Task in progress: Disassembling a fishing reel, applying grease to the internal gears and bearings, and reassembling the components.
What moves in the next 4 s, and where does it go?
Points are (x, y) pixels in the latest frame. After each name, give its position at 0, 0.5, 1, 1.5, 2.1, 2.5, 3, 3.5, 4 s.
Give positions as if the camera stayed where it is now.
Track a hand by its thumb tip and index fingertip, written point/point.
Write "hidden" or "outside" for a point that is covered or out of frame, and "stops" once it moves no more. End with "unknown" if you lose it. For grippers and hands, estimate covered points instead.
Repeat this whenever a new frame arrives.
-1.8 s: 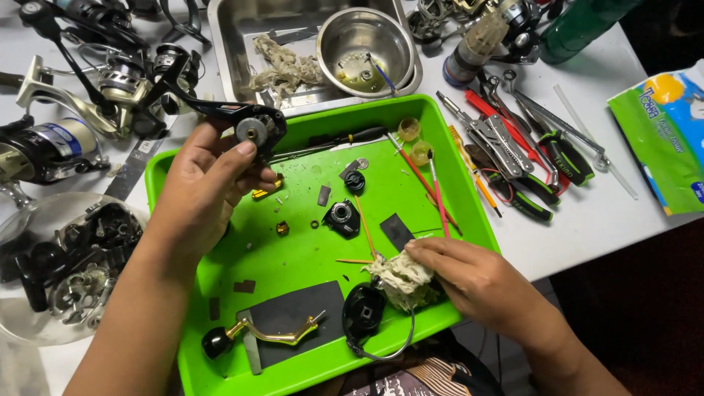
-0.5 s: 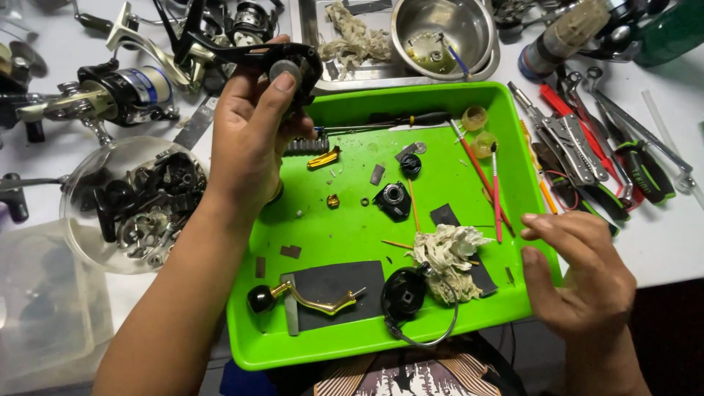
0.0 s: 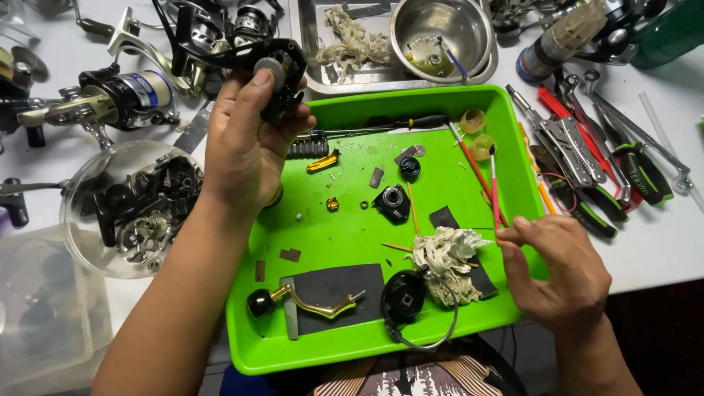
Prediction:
black fishing reel body: (273, 73) (276, 76) (293, 90) (299, 96) (318, 109) (327, 105) stops
yellow and white screwdriver with orange shaft: (536, 173) (536, 173) (536, 173) (536, 173) (532, 162) (686, 85) (507, 82) (460, 112) (460, 118)
left hand: (265, 80)/(275, 77) (274, 85)/(275, 85) (291, 100)/(288, 102) (297, 105)/(297, 98) (316, 118)/(281, 133) (334, 117)/(332, 109) (337, 116)/(340, 99) (342, 119)/(342, 130) (342, 118)/(346, 127)
right hand: (506, 241)/(518, 222) (513, 241)/(518, 231) (680, 178)/(678, 148) (591, 167)/(588, 147) (526, 136)/(519, 113) (659, 76)/(667, 36) (528, 106)/(597, 43) (481, 126)/(525, 80) (475, 137)/(523, 95)

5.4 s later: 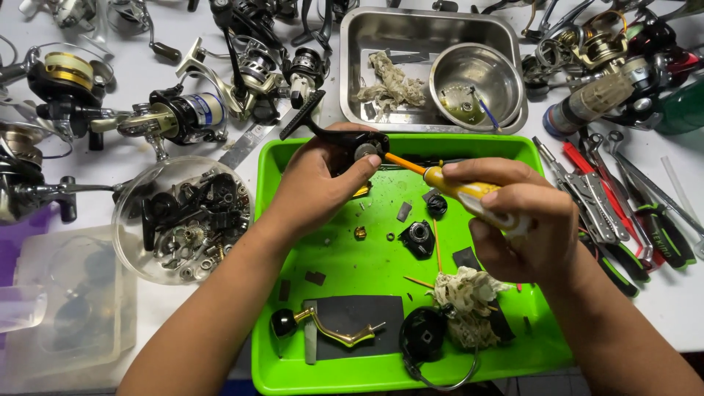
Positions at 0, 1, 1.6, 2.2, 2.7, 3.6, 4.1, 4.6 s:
black fishing reel body: (361, 146) (343, 134) (348, 151) (359, 157) (356, 157) stops
yellow and white screwdriver with orange shaft: (460, 188) (451, 172) (449, 185) (454, 188) (455, 187) (450, 193) (448, 192) (443, 191)
left hand: (376, 160)/(376, 142) (364, 146)/(359, 119) (377, 160)/(375, 116) (386, 163)/(383, 121) (384, 163)/(380, 119) (379, 165)/(379, 128) (375, 165)/(375, 131) (374, 163)/(371, 131)
right hand: (478, 217)/(497, 203) (462, 199)/(488, 179) (445, 197)/(442, 165) (445, 196)/(448, 170) (447, 194)/(450, 171) (443, 207)/(446, 182) (446, 207)/(452, 175) (439, 202)/(432, 169)

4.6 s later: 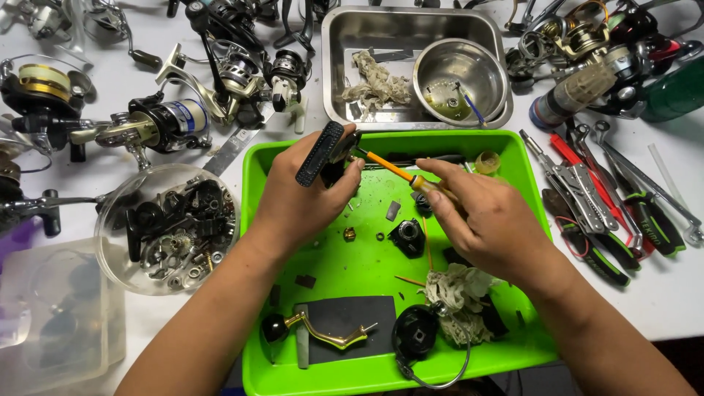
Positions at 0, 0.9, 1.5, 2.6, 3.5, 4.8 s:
black fishing reel body: (337, 156) (337, 156) (337, 157) (339, 159) (331, 152) (323, 144)
yellow and white screwdriver with orange shaft: (429, 188) (433, 188) (434, 188) (437, 189) (440, 183) (531, 172)
left hand: (358, 162)/(353, 130) (359, 162)/(356, 129) (359, 162)/(358, 128) (361, 162)/(360, 127) (357, 160)/(354, 123) (349, 152)/(344, 114)
right hand: (426, 199)/(418, 166) (428, 207)/(442, 141) (432, 207)/(439, 150) (431, 212)/(443, 149) (440, 198)/(434, 167) (528, 181)/(521, 158)

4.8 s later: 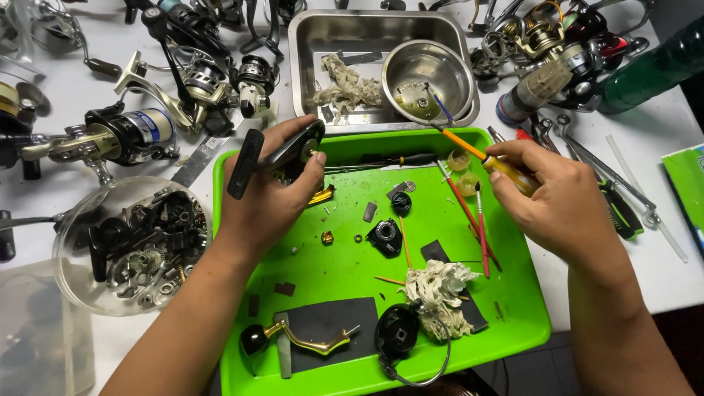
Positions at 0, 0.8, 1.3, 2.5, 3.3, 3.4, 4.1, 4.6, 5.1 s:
black fishing reel body: (293, 150) (293, 149) (292, 149) (290, 151) (290, 152) (289, 152) (306, 144) (315, 145) (321, 152)
yellow and white screwdriver with orange shaft: (498, 167) (448, 224) (448, 225) hidden (466, 181) (481, 185) (490, 249) (473, 282) (480, 266)
left hand: (320, 156)/(313, 119) (318, 155)/(310, 117) (317, 155)/(309, 117) (316, 157)/(310, 121) (316, 157)/(308, 120) (315, 157)/(309, 120) (321, 159)/(302, 130) (325, 162)/(311, 141) (330, 168)/(321, 136)
right hand: (496, 177)/(488, 154) (441, 239)/(423, 215) (438, 235)/(421, 216) (385, 217)/(359, 199) (374, 216)/(359, 198) (382, 208)/(362, 182) (481, 216)/(486, 154) (440, 242)/(435, 205) (442, 281)/(417, 253)

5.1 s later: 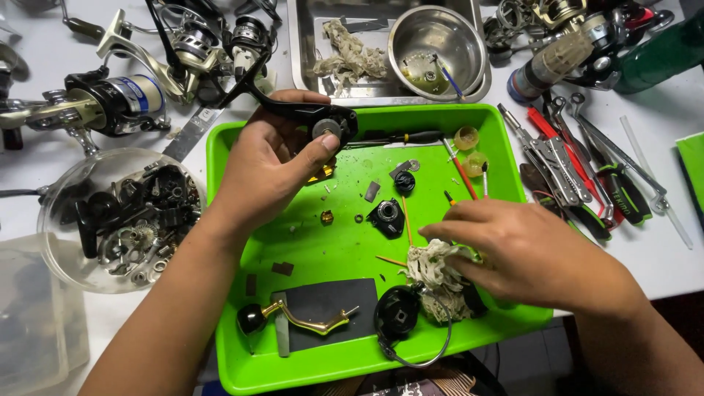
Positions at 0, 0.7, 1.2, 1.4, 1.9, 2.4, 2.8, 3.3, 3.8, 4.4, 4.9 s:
black fishing reel body: (324, 123) (309, 114) (307, 112) (305, 112) (306, 111) (304, 113) (305, 111) (305, 105) (309, 103) (331, 121) (348, 147)
crumpled dirty white rag: (439, 277) (450, 272) (465, 219) (439, 241) (443, 253) (435, 252) (494, 212) (416, 75) outside outside outside
left hand: (334, 141)/(325, 106) (310, 117)/(307, 91) (308, 116)/(303, 89) (307, 113)/(304, 88) (307, 114)/(303, 88) (306, 113)/(303, 90) (306, 113)/(305, 88) (306, 108)/(301, 82) (308, 111)/(305, 86) (342, 148)/(328, 134) (357, 178)/(355, 167)
right hand: (448, 263)/(422, 234) (478, 271)/(472, 259) (499, 209)/(486, 200) (469, 254)/(432, 229) (465, 273)/(463, 264) (444, 277)/(442, 267) (511, 217)/(500, 198) unknown

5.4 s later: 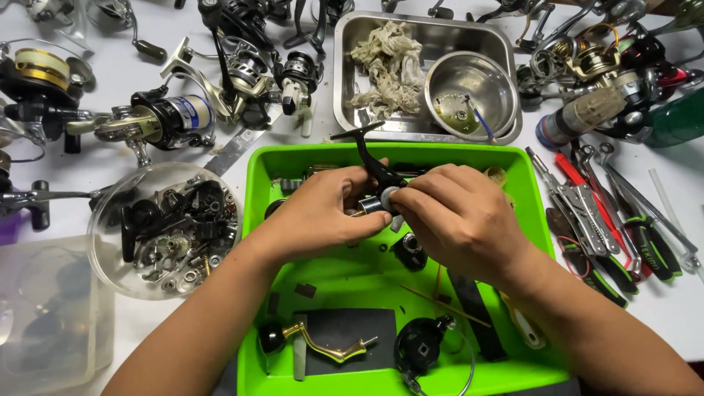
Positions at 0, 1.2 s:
left hand: (387, 218)/(365, 213) (387, 195)/(384, 170)
right hand: (398, 200)/(395, 195) (410, 197)/(405, 175)

